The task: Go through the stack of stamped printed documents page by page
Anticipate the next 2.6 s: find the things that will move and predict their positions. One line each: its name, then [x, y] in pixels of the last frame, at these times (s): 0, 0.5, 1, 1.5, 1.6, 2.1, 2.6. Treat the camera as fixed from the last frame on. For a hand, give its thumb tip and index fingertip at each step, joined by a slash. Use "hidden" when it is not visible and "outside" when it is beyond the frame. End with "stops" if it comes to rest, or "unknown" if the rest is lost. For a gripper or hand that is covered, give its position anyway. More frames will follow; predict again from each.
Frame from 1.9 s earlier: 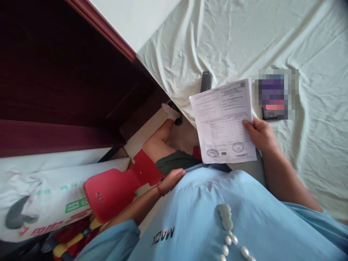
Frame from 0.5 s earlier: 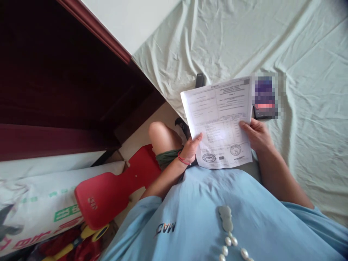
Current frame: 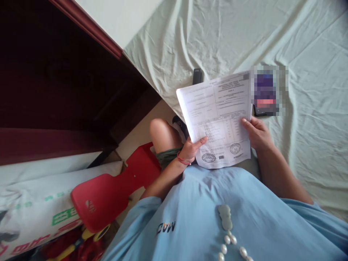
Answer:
left hand: [208, 137]/[206, 127] [194, 126]/[198, 128] [195, 127]/[198, 131] [202, 132]/[199, 141] stops
right hand: [241, 120]/[234, 120] [239, 119]/[238, 124] [239, 120]/[241, 124] [246, 120]/[247, 122] [246, 119]/[247, 122] [248, 121]/[248, 124] [249, 118]/[249, 120]

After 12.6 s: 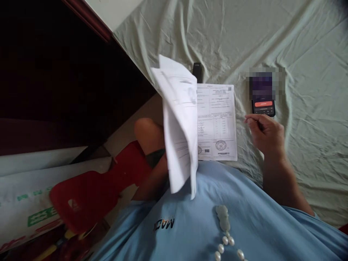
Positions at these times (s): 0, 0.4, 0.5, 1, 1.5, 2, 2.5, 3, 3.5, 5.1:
stack of stamped printed documents: hidden [212, 125] [212, 125] [215, 127] [213, 131] [213, 132] [217, 134] [220, 133] [219, 133] [217, 138]
right hand: [249, 120]/[244, 118] [258, 106]/[249, 103] [254, 99]/[245, 96] [216, 90]/[214, 93] [213, 93]/[207, 92] [212, 93]/[209, 96] [210, 96]/[204, 96] [207, 94]/[200, 91] [205, 93]/[201, 96] [204, 102]/[198, 102]

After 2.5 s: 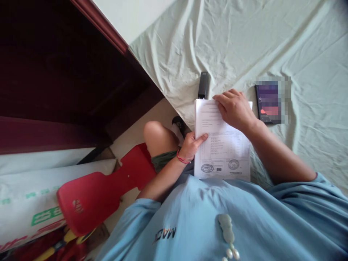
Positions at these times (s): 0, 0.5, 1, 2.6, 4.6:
left hand: [210, 134]/[210, 135] [213, 136]/[216, 138] [211, 136]/[213, 137] [212, 123]/[211, 125] unknown
right hand: [216, 102]/[210, 102] [214, 101]/[207, 97] [212, 100]/[208, 102] [210, 108]/[204, 108] [208, 95]/[208, 100]

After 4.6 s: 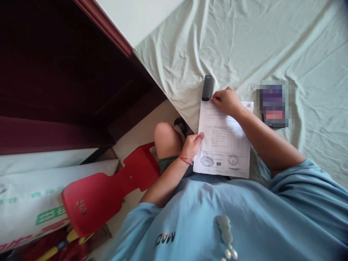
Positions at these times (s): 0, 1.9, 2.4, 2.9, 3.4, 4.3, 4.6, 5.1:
right hand: [212, 97]/[212, 102] [226, 104]/[218, 105] [234, 119]/[229, 120] stops

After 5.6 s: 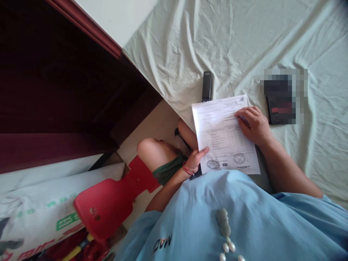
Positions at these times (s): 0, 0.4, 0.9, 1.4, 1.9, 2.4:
left hand: [209, 148]/[213, 145] [214, 151]/[215, 147] [208, 152]/[210, 148] [204, 150]/[208, 149] [202, 150]/[202, 152] [206, 149]/[203, 156]
right hand: [238, 118]/[232, 117] [238, 119]/[232, 118] [244, 113]/[243, 117] [235, 123]/[242, 127] [238, 122]/[245, 125] [242, 118]/[247, 124]

